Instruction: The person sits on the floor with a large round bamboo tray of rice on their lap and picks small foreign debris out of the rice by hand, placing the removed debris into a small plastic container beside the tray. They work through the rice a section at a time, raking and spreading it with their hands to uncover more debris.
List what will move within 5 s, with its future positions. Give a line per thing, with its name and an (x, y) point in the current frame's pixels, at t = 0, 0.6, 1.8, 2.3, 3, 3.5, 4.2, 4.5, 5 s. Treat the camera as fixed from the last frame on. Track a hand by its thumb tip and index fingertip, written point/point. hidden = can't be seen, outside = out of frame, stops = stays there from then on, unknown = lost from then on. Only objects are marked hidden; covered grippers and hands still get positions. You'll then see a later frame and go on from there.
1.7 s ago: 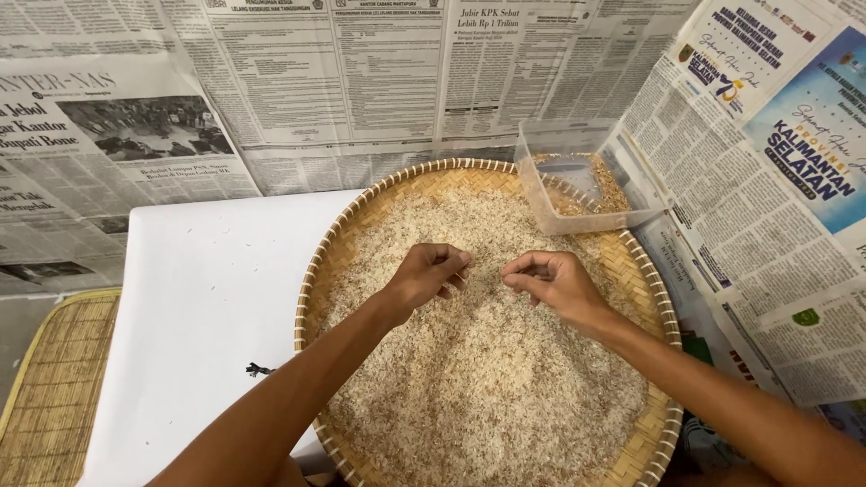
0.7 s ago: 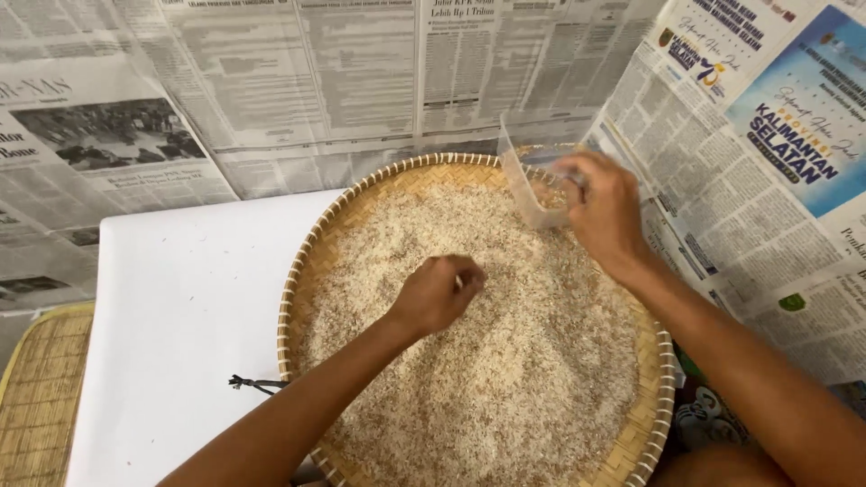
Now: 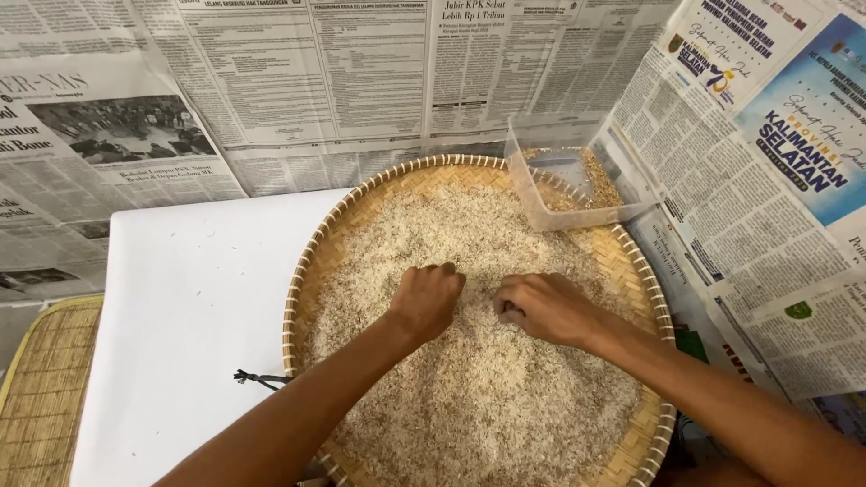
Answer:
left hand: (438, 296)/(447, 291) (488, 320)/(492, 315) (489, 325)/(492, 318) (431, 292)/(438, 288) (451, 307)/(457, 309) (468, 313)/(469, 313) (470, 299)/(472, 303) (477, 282)/(480, 282) (448, 304)/(448, 303)
right hand: (507, 317)/(505, 314) (526, 280)/(522, 282) (544, 220)/(555, 225) (504, 319)/(506, 316) (514, 296)/(508, 299) (502, 317)/(498, 314) (594, 192)/(613, 193) (514, 265)/(505, 262) (504, 300)/(501, 300)

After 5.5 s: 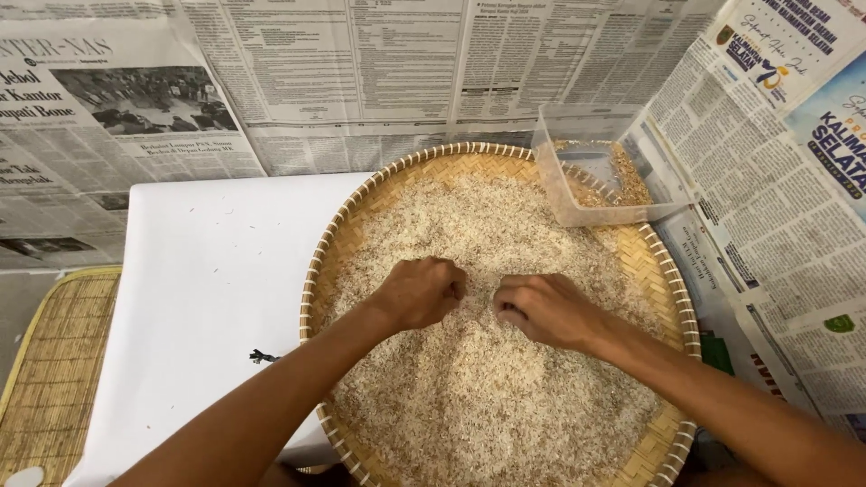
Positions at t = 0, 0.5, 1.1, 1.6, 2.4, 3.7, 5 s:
left hand: (448, 302)/(450, 302) (437, 313)/(436, 311) (437, 320)/(439, 319) (441, 313)/(439, 314) (499, 333)/(503, 328) (506, 342)/(511, 342) (496, 353)/(494, 346)
right hand: (504, 314)/(503, 313) (499, 320)/(501, 318) (519, 303)/(520, 310) (544, 317)/(546, 324) (550, 304)/(551, 303) (642, 181)/(639, 153) (601, 316)/(593, 288)

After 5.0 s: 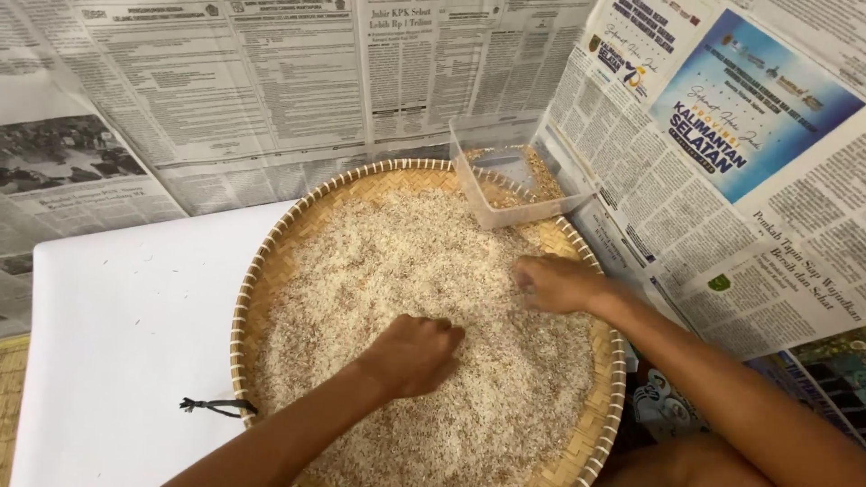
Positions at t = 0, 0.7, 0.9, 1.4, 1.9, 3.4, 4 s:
left hand: (443, 357)/(441, 350) (389, 310)/(380, 316) (389, 312)/(386, 313) (401, 323)/(403, 323) (391, 330)/(390, 329) (423, 297)/(427, 303) (418, 300)/(409, 315)
right hand: (535, 306)/(526, 281) (449, 329)/(428, 317) (494, 274)/(480, 274) (481, 303)/(481, 308) (476, 310)/(474, 314) (439, 298)/(433, 292) (544, 175)/(544, 173)

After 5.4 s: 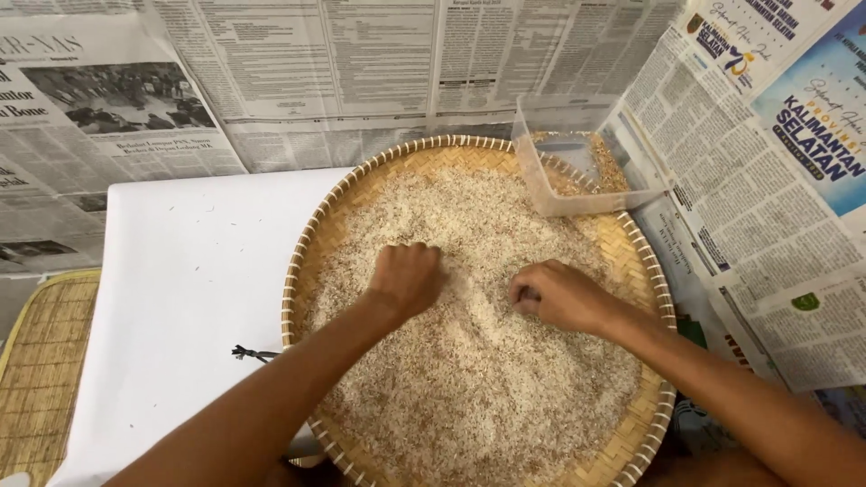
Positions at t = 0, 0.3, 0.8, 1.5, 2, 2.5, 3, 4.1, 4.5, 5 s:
left hand: (432, 282)/(422, 272) (414, 269)/(409, 259) (415, 265)/(411, 262) (418, 269)/(413, 269) (455, 340)/(428, 337) (433, 290)/(437, 273) (503, 340)/(500, 332) (509, 344)/(519, 323) (430, 280)/(435, 248) (420, 297)/(419, 264)
right hand: (521, 306)/(520, 309) (516, 307)/(517, 307) (520, 286)/(516, 290) (549, 267)/(547, 269) (620, 193)/(616, 181) (544, 314)/(540, 312) (555, 286)/(538, 274) (593, 276)/(594, 264) (567, 323)/(555, 285) (510, 294)/(505, 291)

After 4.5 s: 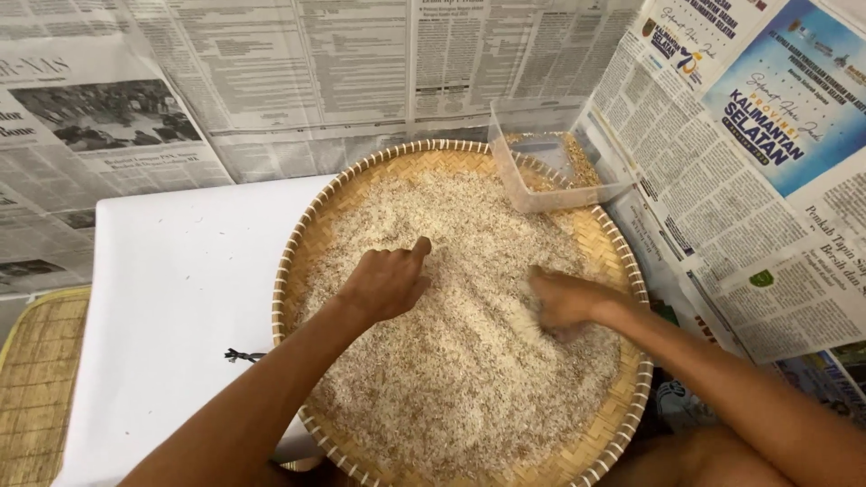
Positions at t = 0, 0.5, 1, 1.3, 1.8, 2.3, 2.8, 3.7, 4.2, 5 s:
left hand: (415, 284)/(418, 253) (406, 301)/(404, 270) (428, 331)/(422, 317) (400, 299)/(400, 289) (396, 247)/(390, 242) (368, 263)/(357, 237) (392, 307)/(336, 280) (488, 360)/(516, 345) (384, 263)/(378, 263) (415, 280)/(401, 274)
right hand: (547, 318)/(535, 283) (491, 292)/(486, 290) (496, 306)/(493, 303) (473, 314)/(475, 312) (469, 326)/(472, 323) (489, 295)/(476, 290) (497, 288)/(493, 290) (530, 272)/(524, 269) (586, 163)/(584, 160) (495, 266)/(497, 266)

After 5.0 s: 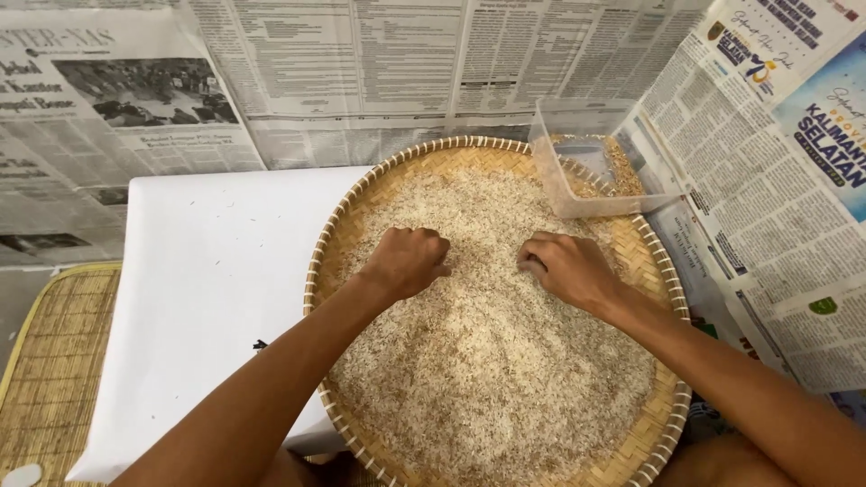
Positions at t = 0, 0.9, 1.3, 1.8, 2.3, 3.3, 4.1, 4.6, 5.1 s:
left hand: (441, 274)/(427, 267) (475, 262)/(475, 255) (470, 256)/(475, 254) (463, 251)/(468, 251) (459, 253)/(467, 253) (581, 260)/(571, 259) (478, 255)/(480, 254) (482, 295)/(425, 245) (506, 335)/(476, 276)
right hand: (525, 264)/(527, 265) (513, 265)/(504, 263) (515, 260)/(507, 257) (538, 250)/(531, 234) (607, 163)/(608, 156) (719, 113)/(582, 113) (620, 159)/(671, 106) (597, 272)/(560, 244) (500, 312)/(499, 278)

